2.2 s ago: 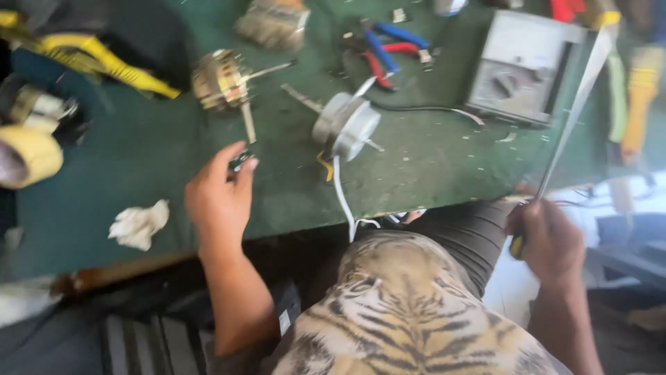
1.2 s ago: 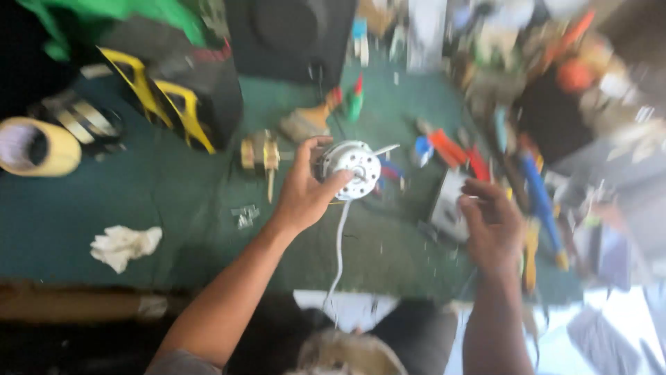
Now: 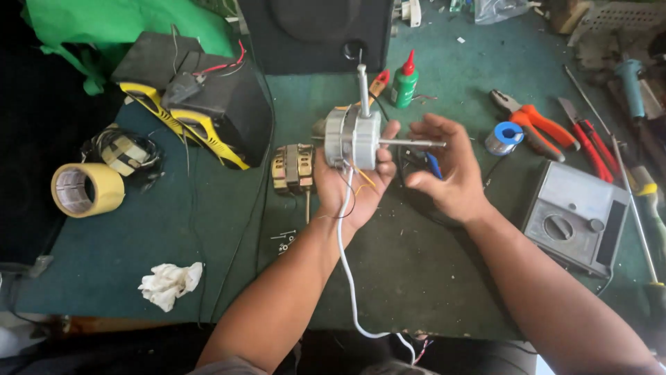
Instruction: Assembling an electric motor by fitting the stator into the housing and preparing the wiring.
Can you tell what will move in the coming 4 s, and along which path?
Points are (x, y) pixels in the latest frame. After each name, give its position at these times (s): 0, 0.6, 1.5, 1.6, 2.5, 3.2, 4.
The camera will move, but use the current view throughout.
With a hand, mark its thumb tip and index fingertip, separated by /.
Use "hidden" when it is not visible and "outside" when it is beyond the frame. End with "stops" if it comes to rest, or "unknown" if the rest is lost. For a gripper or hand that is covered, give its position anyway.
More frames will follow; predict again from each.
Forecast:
copper-wound stator with white cable: (351, 139) (395, 134) (381, 142) (370, 143) (401, 161) (406, 159) (467, 112)
silver perforated motor end cap: (335, 138) (379, 132) (366, 140) (355, 142) (383, 156) (374, 148) (347, 131)
silver motor housing with rotor and shaft: (366, 140) (412, 134) (394, 144) (384, 144) (417, 165) (423, 162) (490, 130)
left hand: (325, 138)/(367, 116) (368, 124)/(403, 134) (360, 119)/(387, 120) (344, 118)/(378, 121) (407, 174)/(380, 122) (395, 166)/(360, 113) (314, 117)/(366, 110)
right hand: (407, 186)/(431, 118) (411, 152)/(406, 117) (408, 212)/(413, 112) (487, 203)/(413, 140) (391, 192)/(412, 124) (398, 190)/(419, 124) (479, 141)/(488, 106)

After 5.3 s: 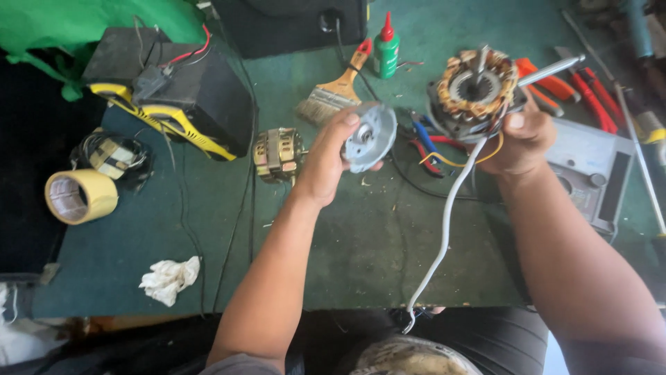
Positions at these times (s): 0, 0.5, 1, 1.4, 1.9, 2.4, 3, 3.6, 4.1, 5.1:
copper-wound stator with white cable: (479, 92) (452, 109) (419, 117) (396, 124) (393, 124) (389, 127) (418, 119) (386, 138) (385, 127) (398, 148)
silver perforated motor end cap: (367, 135) (376, 156) (366, 159) stops
silver motor housing with rotor and shaft: (481, 96) (452, 112) (452, 119) (425, 128) (419, 125) (414, 132) (446, 136) (390, 143) (363, 118) (380, 143)
left hand: (354, 119)/(379, 109) (382, 131)/(369, 129) (402, 159)/(372, 89) (414, 164)/(374, 94) (408, 155)/(368, 97) (402, 150)/(364, 100) (335, 127)/(361, 86) (350, 110)/(412, 127) (352, 121)/(360, 79) (379, 127)/(399, 108)
right hand: (507, 120)/(463, 68) (480, 149)/(447, 68) (418, 163)/(433, 72) (398, 166)/(424, 92) (389, 171)/(417, 84) (397, 169)/(419, 105) (404, 169)/(450, 103) (390, 182)/(413, 105) (408, 185)/(427, 74) (384, 184)/(413, 119)

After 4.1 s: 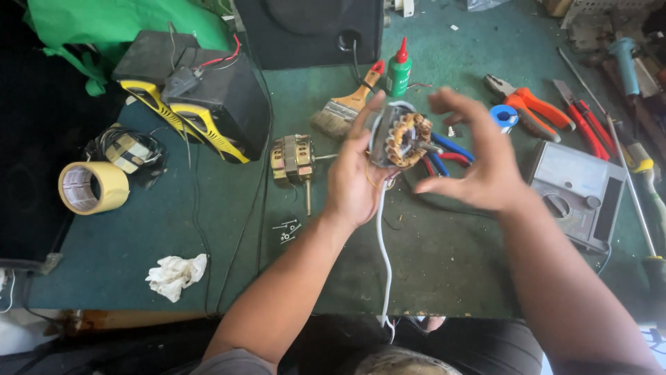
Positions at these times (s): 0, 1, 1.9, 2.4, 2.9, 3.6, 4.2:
copper-wound stator with white cable: (401, 140) (414, 160) (436, 151) (482, 126) (492, 132) (519, 88) (499, 88)
silver motor housing with rotor and shaft: (381, 130) (397, 153) (385, 144) (332, 119) (334, 121) (360, 133) (370, 138)
left hand: (370, 132)/(380, 95) (398, 138)/(416, 123) (364, 120)/(383, 108) (289, 108)/(317, 81) (288, 110)/(323, 82) (326, 126)/(356, 92) (337, 133)/(366, 98)
right hand: (421, 195)/(445, 93) (398, 192)/(429, 134) (420, 174)/(451, 119) (481, 153)/(493, 94) (531, 147)/(465, 98) (548, 111)/(518, 71) (473, 106)/(513, 77)

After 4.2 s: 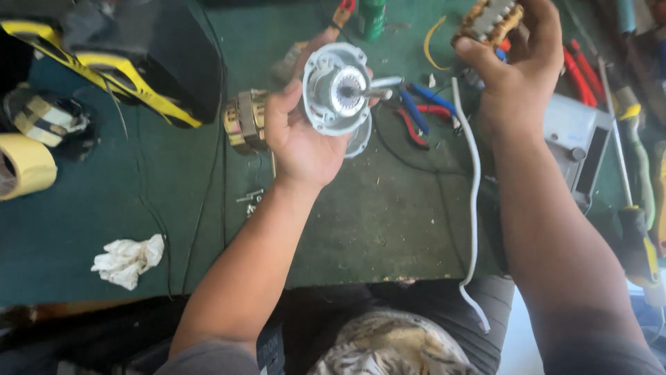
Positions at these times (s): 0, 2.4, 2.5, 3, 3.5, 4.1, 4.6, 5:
copper-wound stator with white cable: (491, 21) hidden (457, 30) (457, 34) (458, 39) (457, 44) (438, 52) (390, 112)
silver motor housing with rotor and shaft: (338, 90) (306, 80) (294, 72) (269, 67) (323, 70) (317, 74) (320, 46) (320, 46)
left hand: (296, 84)/(331, 36) (244, 72)/(286, 40) (239, 65)/(287, 35) (242, 40)/(244, 31) (298, 58)/(287, 51) (276, 41)/(299, 43) (317, 55)/(329, 41) (362, 85)/(375, 60)

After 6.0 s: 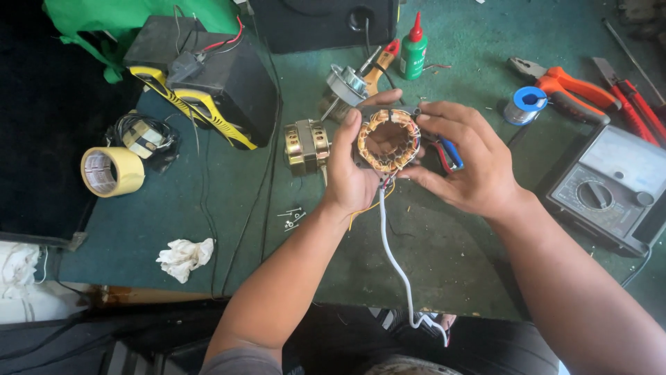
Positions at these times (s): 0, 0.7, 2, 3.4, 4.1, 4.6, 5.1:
copper-wound stator with white cable: (388, 140) (389, 145) (389, 142) (351, 123) (353, 124) (375, 126) (380, 125)
left hand: (357, 112)/(398, 96) (358, 130)/(397, 93) (357, 114)/(402, 99) (308, 112)/(355, 88) (313, 112)/(349, 90) (343, 123)/(356, 94) (354, 126)/(356, 97)
right hand: (401, 178)/(425, 121) (407, 174)/(430, 142) (402, 179)/(431, 133) (381, 189)/(379, 183) (398, 166)/(395, 159) (388, 179)/(397, 157) (399, 159)/(406, 154)

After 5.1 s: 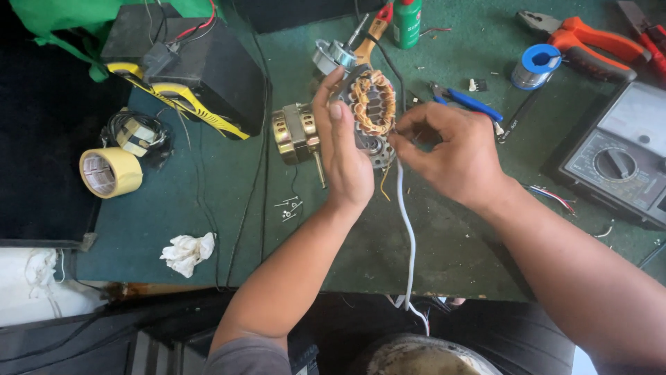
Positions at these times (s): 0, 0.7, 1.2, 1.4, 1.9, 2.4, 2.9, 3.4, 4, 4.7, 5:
copper-wound stator with white cable: (368, 102) (365, 101) (359, 99) (366, 100) (359, 102) (348, 101) (321, 92) (322, 94) (319, 94) (320, 94) (332, 97)
left hand: (336, 107)/(340, 73) (337, 108)/(336, 74) (325, 104)/(326, 75) (336, 107)/(335, 76) (322, 99)/(337, 74) (304, 95)/(331, 71) (276, 87)/(321, 75) (278, 89)/(323, 79) (275, 91)/(317, 76) (276, 90)/(317, 75) (289, 91)/(323, 68)
right hand: (393, 138)/(400, 132) (381, 168)/(405, 136) (396, 141)/(387, 128) (379, 152)/(382, 137) (420, 138)/(414, 148) (406, 155)/(404, 155) (405, 167)/(410, 172) (389, 190)/(396, 176) (425, 130)/(422, 124) (410, 153)/(404, 152) (390, 171)/(381, 138)

